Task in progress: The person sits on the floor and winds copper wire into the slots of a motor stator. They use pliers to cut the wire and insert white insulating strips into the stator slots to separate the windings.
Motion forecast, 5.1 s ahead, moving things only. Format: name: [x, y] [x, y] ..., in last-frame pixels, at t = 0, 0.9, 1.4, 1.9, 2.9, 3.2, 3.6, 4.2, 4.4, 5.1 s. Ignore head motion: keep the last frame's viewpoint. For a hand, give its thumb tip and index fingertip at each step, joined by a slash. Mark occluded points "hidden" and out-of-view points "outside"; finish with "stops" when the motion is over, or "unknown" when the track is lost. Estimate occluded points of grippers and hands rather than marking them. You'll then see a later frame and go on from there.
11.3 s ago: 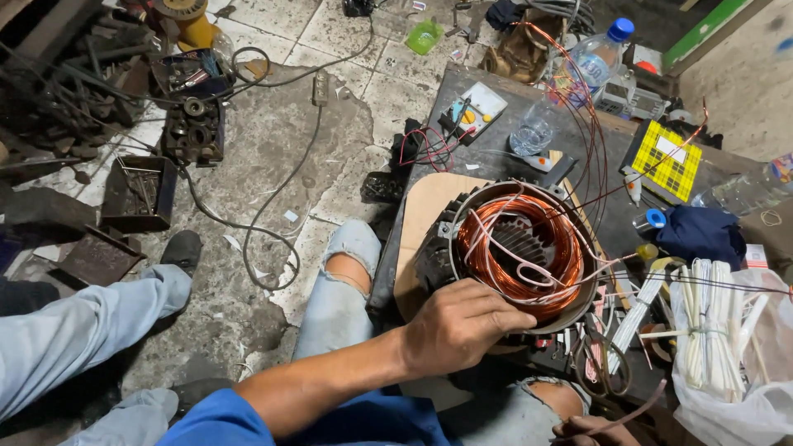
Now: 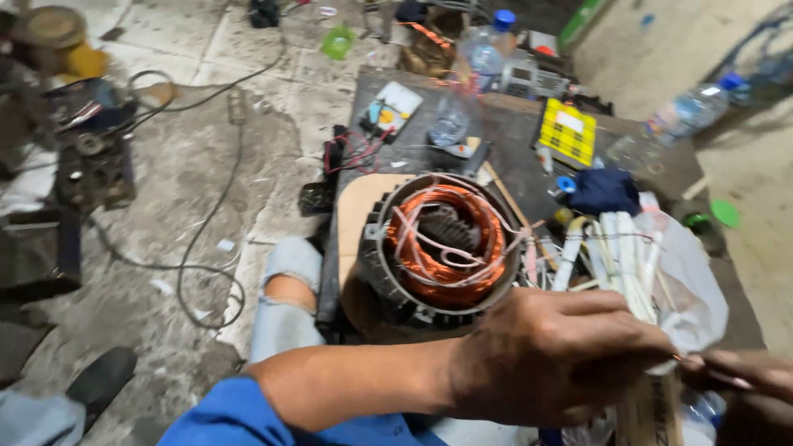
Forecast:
long pink insulating sleeve: [729, 379] outside hidden hidden hidden hidden hidden hidden outside outside
left hand: [641, 363]/[670, 351] [670, 348]/[685, 347] [662, 375]/[676, 368] [639, 380]/[666, 375] [631, 383]/[662, 381] [621, 369]/[645, 385] [628, 387]/[649, 384] [646, 370]/[663, 362] [665, 352]/[670, 352] [670, 345]/[676, 342]
right hand: [736, 392]/[708, 358] [715, 345]/[703, 335] [694, 406]/[680, 374] [686, 399]/[679, 366] unknown

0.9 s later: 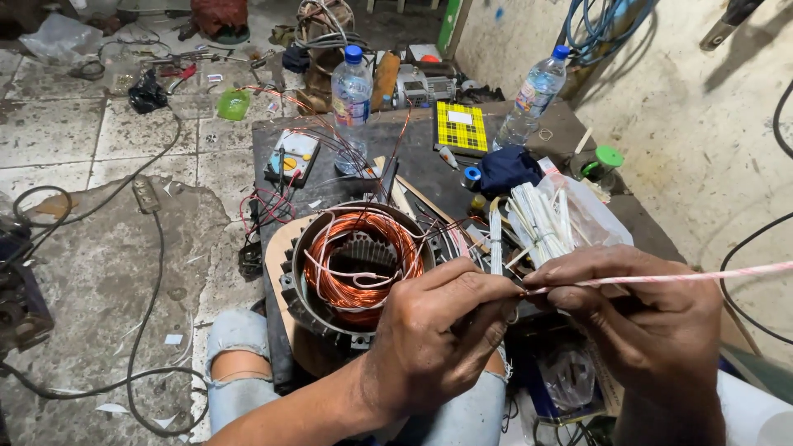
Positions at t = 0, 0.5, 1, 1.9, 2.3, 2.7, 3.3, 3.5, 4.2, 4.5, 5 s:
long pink insulating sleeve: [669, 278] hidden hidden hidden hidden hidden hidden [651, 320] [687, 306] [686, 336] [684, 321]
left hand: [508, 303]/[517, 298] [521, 326]/[532, 316] [519, 335]/[535, 322] [511, 340]/[533, 330] [502, 332]/[523, 337] [511, 345]/[524, 336] [511, 326]/[526, 313] [517, 306]/[524, 303] [523, 297]/[529, 293] [523, 297]/[526, 288] [509, 290]/[527, 282]
right hand: [554, 285]/[546, 279] [573, 339]/[554, 316] [599, 329]/[582, 303] unknown

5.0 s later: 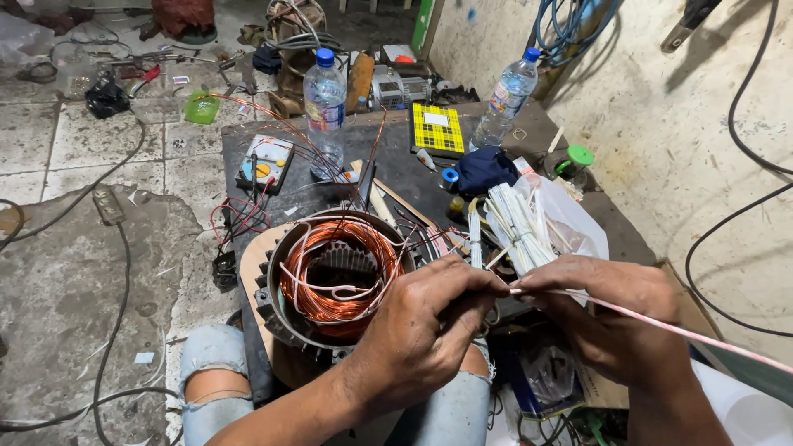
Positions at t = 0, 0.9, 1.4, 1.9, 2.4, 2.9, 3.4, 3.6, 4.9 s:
long pink insulating sleeve: [657, 323] [649, 337] [642, 304] [642, 290] [643, 299] [649, 282] [650, 284] [652, 291] hidden
left hand: [487, 299]/[505, 291] [492, 305]/[497, 286] [487, 298]/[492, 292] [487, 302]/[492, 296] [488, 303]/[493, 298] [493, 304]/[505, 297] [496, 306]/[503, 301] [498, 305]/[503, 296] [479, 323]/[488, 302]
right hand: [535, 292]/[523, 289] [526, 309]/[515, 295] [522, 290]/[502, 288] [519, 300]/[507, 294] [523, 293]/[503, 293] [525, 292]/[511, 295] [520, 299]/[507, 298] [519, 294]/[506, 292] [550, 239]/[543, 227]

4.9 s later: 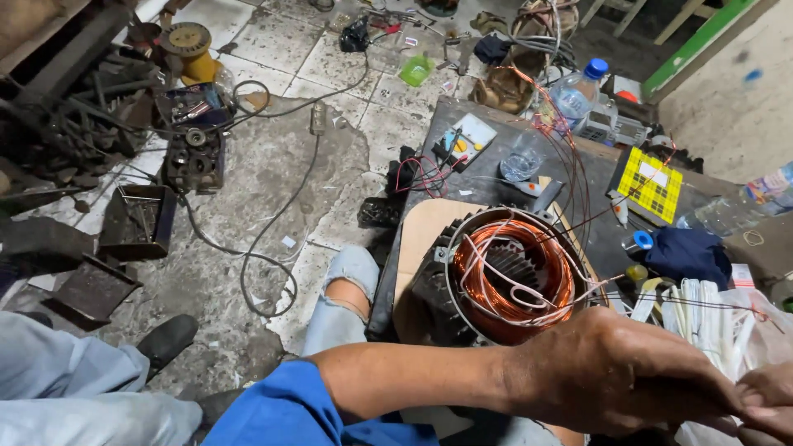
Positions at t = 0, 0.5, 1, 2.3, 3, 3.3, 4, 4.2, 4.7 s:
motor stator with copper windings: [506, 279] [506, 279] [506, 279] [506, 279] [506, 279] [506, 279] [515, 269] [519, 268] [525, 270]
long pink insulating sleeve: hidden [771, 387] [712, 319] [541, 315] [517, 303] [517, 300] [539, 337] [544, 348] [555, 364]
left hand: [700, 415]/[727, 401] [604, 359]/[631, 343] [559, 318]/[576, 310] [459, 297]/[480, 309] [507, 309]/[514, 305] [499, 307]/[501, 301] [509, 327]/[515, 322] [512, 329]/[517, 330] [534, 347]/[544, 350]
right hand: [744, 371]/[742, 353] [689, 373]/[693, 360] [591, 329]/[612, 315] [498, 311]/[491, 302] [549, 303]/[555, 293] [547, 300]/[557, 289] [645, 362]/[636, 364] [646, 378]/[628, 377] [584, 378]/[589, 382]

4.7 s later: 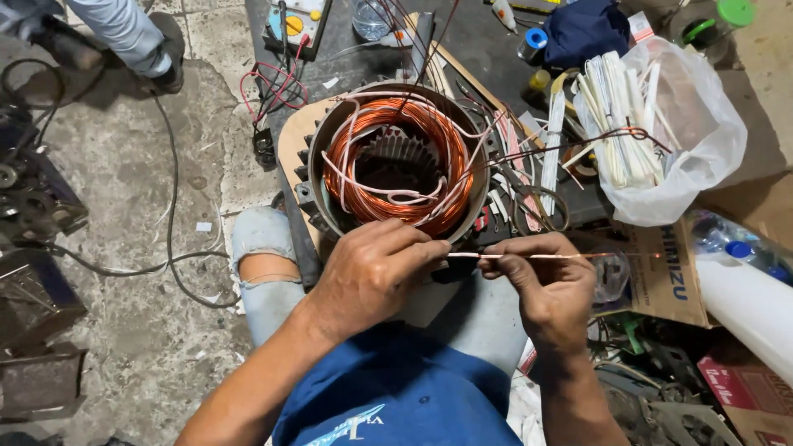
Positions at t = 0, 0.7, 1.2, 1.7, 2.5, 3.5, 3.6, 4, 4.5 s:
motor stator with copper windings: [396, 167] [406, 162] [411, 160] [422, 161] [420, 163] [426, 159] [423, 163] [407, 164] [404, 167]
long pink insulating sleeve: [465, 255] [478, 250] [482, 248] [478, 262] [466, 271] [475, 265] [473, 266] [456, 266] [453, 268]
short pale insulating sleeve: hidden hidden hidden hidden hidden hidden hidden [495, 110] [575, 75]
left hand: [435, 252]/[446, 251] [448, 249]/[463, 240] [465, 251]/[471, 236] [470, 264]/[474, 246] [470, 279]/[466, 248] [466, 264]/[468, 242] [467, 268]/[468, 242] [453, 268]/[453, 237] [445, 268]/[446, 237]
right hand: [498, 253]/[505, 252] [528, 252]/[524, 254] [639, 227]/[631, 218] [511, 214]/[516, 195] [545, 226]/[542, 217] [517, 153]/[516, 148] [505, 141]/[505, 137] [492, 120]/[490, 125] [572, 72]/[574, 67]

